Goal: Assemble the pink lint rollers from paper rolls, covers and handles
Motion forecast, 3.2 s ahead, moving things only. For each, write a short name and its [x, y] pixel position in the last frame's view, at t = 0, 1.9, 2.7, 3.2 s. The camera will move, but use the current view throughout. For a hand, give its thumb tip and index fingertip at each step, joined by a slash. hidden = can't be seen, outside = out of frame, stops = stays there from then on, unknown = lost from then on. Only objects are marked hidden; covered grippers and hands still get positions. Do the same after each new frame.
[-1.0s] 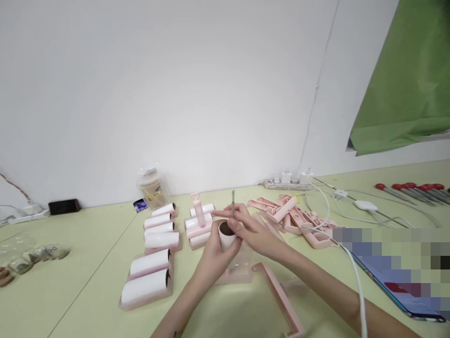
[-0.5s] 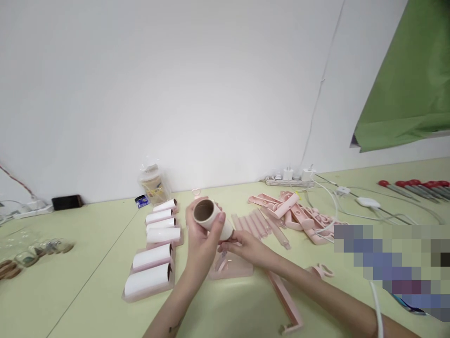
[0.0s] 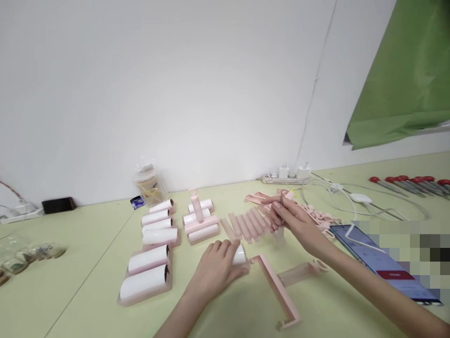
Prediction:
small screwdriver: [282, 201] [310, 235] [306, 268] [302, 262]
white paper roll: [232, 254] [195, 244] stops
pink roller frame: [276, 289] [215, 285] [269, 197] hidden
translucent pink handle: [297, 274] [323, 258] [294, 262] [262, 303]
pink hanging loop cap: [319, 267] [343, 283] hidden hidden
left hand: [245, 272]/[241, 245] [220, 291]/[219, 279] [275, 200]/[274, 195] [270, 252]/[297, 307]
right hand: [274, 203]/[263, 203] [302, 237]/[292, 237] [286, 267]/[279, 265] [267, 300]/[268, 295]

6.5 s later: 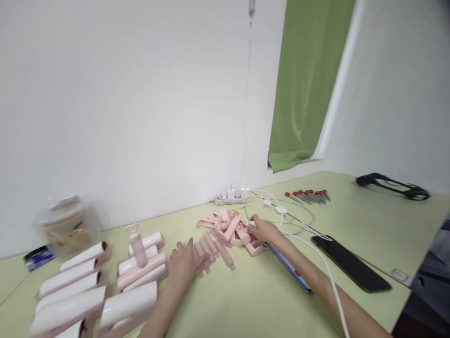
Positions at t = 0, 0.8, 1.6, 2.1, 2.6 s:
small screwdriver: hidden hidden [226, 273] [232, 292] [250, 306]
translucent pink handle: [195, 257] [174, 268] stops
white paper roll: [146, 279] [146, 279] [207, 330] [207, 331] [194, 332]
pink roller frame: [142, 270] [142, 270] [208, 309] [199, 316] outside
translucent pink handle: [139, 249] [139, 249] [199, 284] [216, 291] outside
pink hanging loop cap: [132, 229] [132, 229] [197, 262] [223, 271] hidden
left hand: [204, 255]/[192, 239] [149, 232]/[125, 219] [209, 279]/[205, 272] [199, 337]/[180, 298] unknown

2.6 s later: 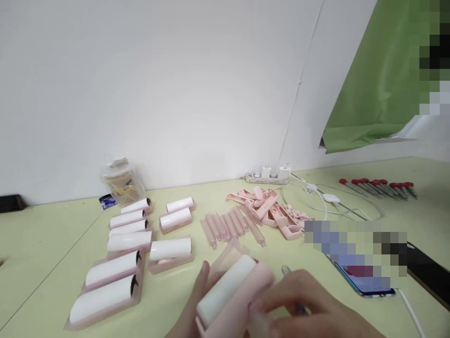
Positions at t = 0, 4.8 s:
small screwdriver: [294, 291] [241, 304]
pink roller frame: [243, 302] [290, 278]
translucent pink handle: [259, 322] [326, 305]
right hand: outside/[261, 333] [237, 320]/[222, 297]

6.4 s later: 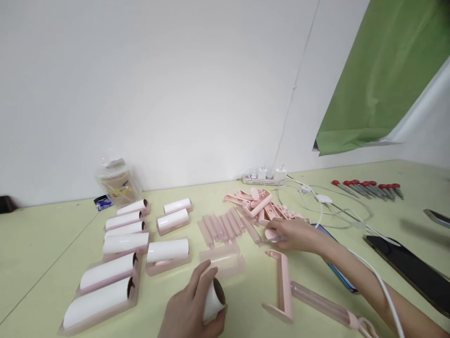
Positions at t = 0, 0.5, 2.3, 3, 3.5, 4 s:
small screwdriver: [264, 235] [258, 235] [253, 291] hidden hidden [250, 288]
white paper roll: [212, 300] [219, 266] [218, 255] stops
pink roller frame: [283, 284] [283, 284] [212, 255] [281, 193] hidden hidden
translucent pink handle: [320, 303] [320, 303] [247, 281] [247, 287] [274, 284] [218, 296]
pink hanging loop cap: [363, 325] hidden hidden hidden [280, 271] [225, 277]
left hand: [211, 303]/[215, 270] [223, 277]/[224, 253] [215, 261]/[208, 241] [297, 202]/[289, 200] [278, 247]/[272, 276] [233, 291]/[228, 303]
right hand: [273, 243]/[267, 235] [244, 237]/[239, 233] [260, 290]/[251, 284] [254, 299]/[250, 285] [263, 307]/[262, 301] [243, 294]/[266, 301]

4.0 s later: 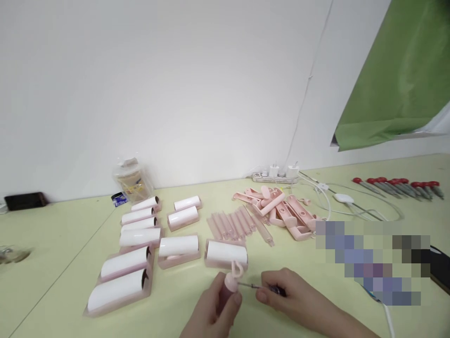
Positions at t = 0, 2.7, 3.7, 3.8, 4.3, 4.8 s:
small screwdriver: [260, 287] hidden [302, 233] [249, 245] [221, 228] hidden
white paper roll: [179, 246] [179, 246] [179, 246] [181, 249] [181, 279] [186, 250]
translucent pink roller cover: [179, 260] [179, 260] [179, 260] [183, 262] [193, 293] [203, 259]
white paper roll: [226, 253] [226, 253] [226, 253] [219, 259] [202, 228] [177, 215]
translucent pink roller cover: [225, 266] [225, 266] [225, 266] [222, 269] [206, 238] hidden
translucent pink handle: [227, 293] [243, 220] hidden hidden hidden hidden
left hand: [243, 289]/[238, 301] [244, 228]/[246, 223] [148, 284]/[159, 257] [170, 278]/[180, 251] [184, 292]/[193, 268] [196, 262]/[197, 237]

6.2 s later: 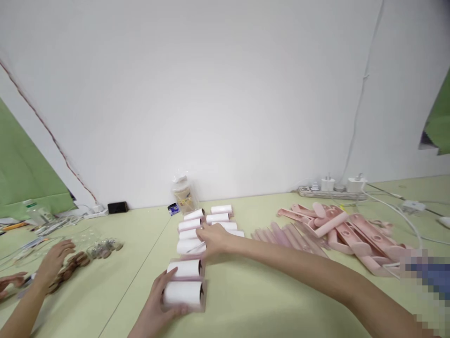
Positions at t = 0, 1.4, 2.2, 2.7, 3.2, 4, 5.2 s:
small screwdriver: [198, 247] [262, 245] [236, 260] [237, 196] hidden hidden hidden
white paper roll in pink cover: [191, 247] [248, 326] [227, 258] stops
white paper roll in pink cover: [184, 294] [181, 286] [189, 272] [189, 265] stops
white paper roll in pink cover: [185, 269] [185, 269] [188, 254] [190, 248] stops
left hand: [183, 299]/[175, 270] outside/[257, 330] [192, 287]/[184, 254] [172, 213]/[180, 213] [183, 211]/[185, 210] [165, 240]/[176, 237] [177, 244]/[179, 240]
right hand: [203, 256]/[202, 239] [258, 247]/[252, 246] [236, 270]/[222, 247] [225, 200]/[224, 198] [219, 207]/[219, 205] unknown

